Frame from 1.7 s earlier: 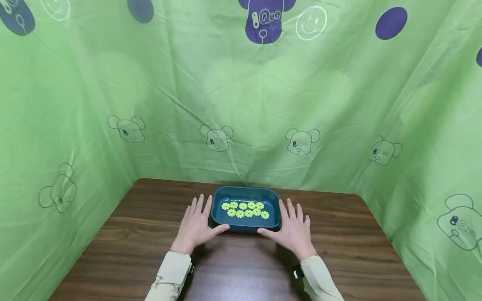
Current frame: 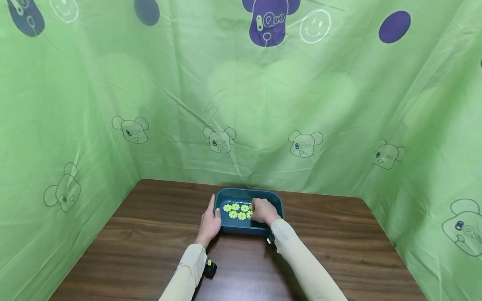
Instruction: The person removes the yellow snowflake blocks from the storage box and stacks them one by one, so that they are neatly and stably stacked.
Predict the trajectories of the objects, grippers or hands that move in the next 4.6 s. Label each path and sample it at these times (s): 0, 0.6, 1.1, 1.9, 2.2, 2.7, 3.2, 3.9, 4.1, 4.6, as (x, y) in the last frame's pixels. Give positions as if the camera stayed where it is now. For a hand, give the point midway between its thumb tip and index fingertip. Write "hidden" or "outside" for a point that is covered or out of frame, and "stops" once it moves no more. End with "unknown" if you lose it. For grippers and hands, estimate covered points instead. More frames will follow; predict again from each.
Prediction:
yellow snowflake block: (249, 214) (256, 200) (295, 204) (298, 215) stops
right hand: (249, 218) (254, 202) (295, 205) (299, 216) (298, 218) (297, 218) (295, 212) (256, 196) (245, 202) (238, 215)

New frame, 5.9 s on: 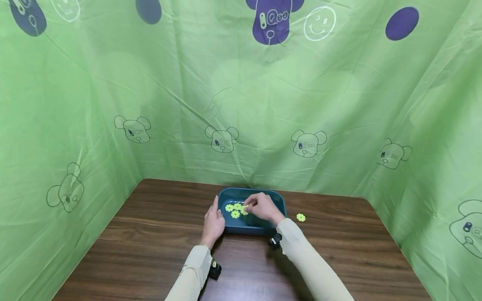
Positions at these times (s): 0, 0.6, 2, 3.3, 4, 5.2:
yellow snowflake block: (245, 210) (290, 191) (301, 216) stops
right hand: (244, 209) (292, 189) (304, 216) (304, 217) (292, 200) (235, 216)

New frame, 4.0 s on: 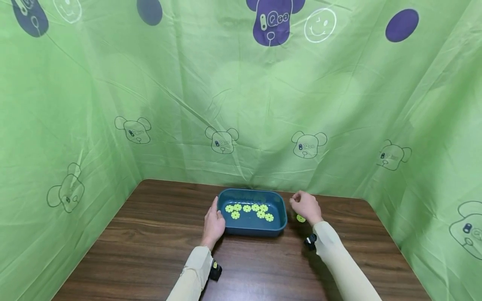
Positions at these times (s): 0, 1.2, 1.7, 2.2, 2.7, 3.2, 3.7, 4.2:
yellow snowflake block: (236, 215) (234, 216) (235, 215) (234, 216) (239, 207) (277, 189) (301, 207) (302, 217)
right hand: (292, 201) (235, 217) (235, 220) (237, 220) (241, 208) (279, 188) (303, 206) (305, 216)

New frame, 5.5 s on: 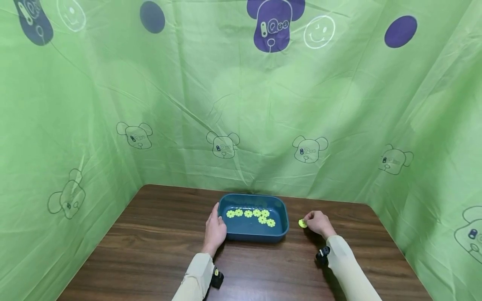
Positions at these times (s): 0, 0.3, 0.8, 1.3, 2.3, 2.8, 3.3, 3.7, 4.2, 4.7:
yellow snowflake block: (249, 213) (249, 213) (249, 213) (249, 213) (247, 213) (247, 213) (248, 216) (261, 202) (292, 201) (303, 217)
right hand: (306, 223) (305, 224) (303, 217) (275, 197) (248, 218) (249, 217) (250, 216) (260, 202) (294, 200) (306, 216)

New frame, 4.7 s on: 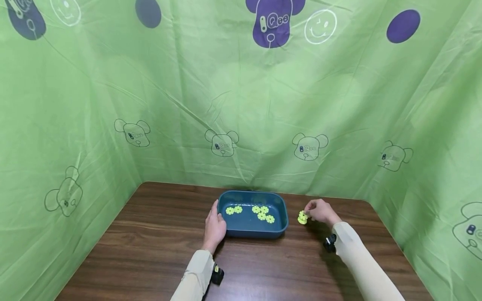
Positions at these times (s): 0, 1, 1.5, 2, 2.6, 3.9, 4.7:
right hand: (305, 214) (303, 221) (302, 222) (301, 222) (302, 223) (247, 206) (236, 213)

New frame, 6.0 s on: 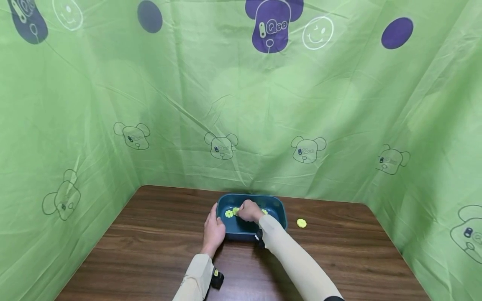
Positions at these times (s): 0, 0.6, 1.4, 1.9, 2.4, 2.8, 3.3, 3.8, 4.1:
yellow snowflake block: (236, 211) (251, 197) (304, 210) (302, 220) stops
right hand: (239, 217) (253, 200) (304, 208) (303, 218) (303, 219) (302, 222) stops

